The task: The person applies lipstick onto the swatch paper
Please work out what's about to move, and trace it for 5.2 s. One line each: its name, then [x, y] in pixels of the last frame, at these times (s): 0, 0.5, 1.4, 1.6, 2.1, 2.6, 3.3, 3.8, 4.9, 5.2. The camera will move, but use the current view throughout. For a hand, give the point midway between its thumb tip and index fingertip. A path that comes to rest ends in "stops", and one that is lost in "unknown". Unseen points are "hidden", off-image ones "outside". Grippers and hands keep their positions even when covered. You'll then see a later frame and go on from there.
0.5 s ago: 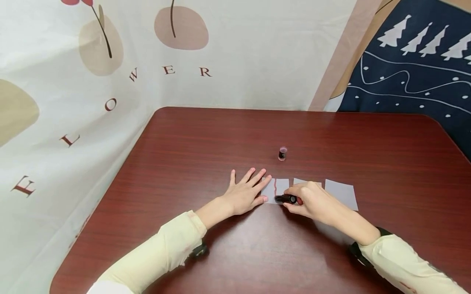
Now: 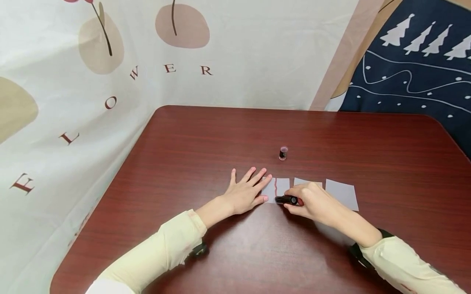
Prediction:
black lipstick tube: [288, 200] [289, 201] [289, 202] [289, 202] [291, 203] [319, 175] [332, 179] [328, 179] stops
right hand: [279, 204] [279, 205] [280, 206] [280, 206] [281, 208] [315, 177] [329, 181] [320, 179] [316, 177] [315, 178]

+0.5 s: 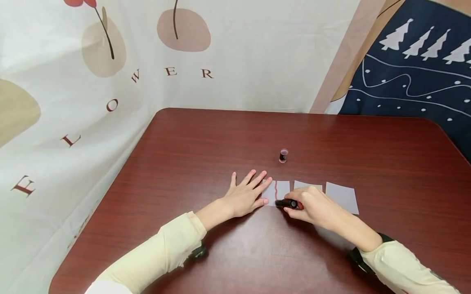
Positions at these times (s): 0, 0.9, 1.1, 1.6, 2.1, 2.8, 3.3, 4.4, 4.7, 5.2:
black lipstick tube: [288, 203] [289, 205] [289, 205] [291, 206] [319, 178] [332, 182] [328, 181] stops
right hand: [279, 208] [280, 208] [280, 208] [281, 210] [315, 179] [329, 184] [319, 181] [316, 179] stops

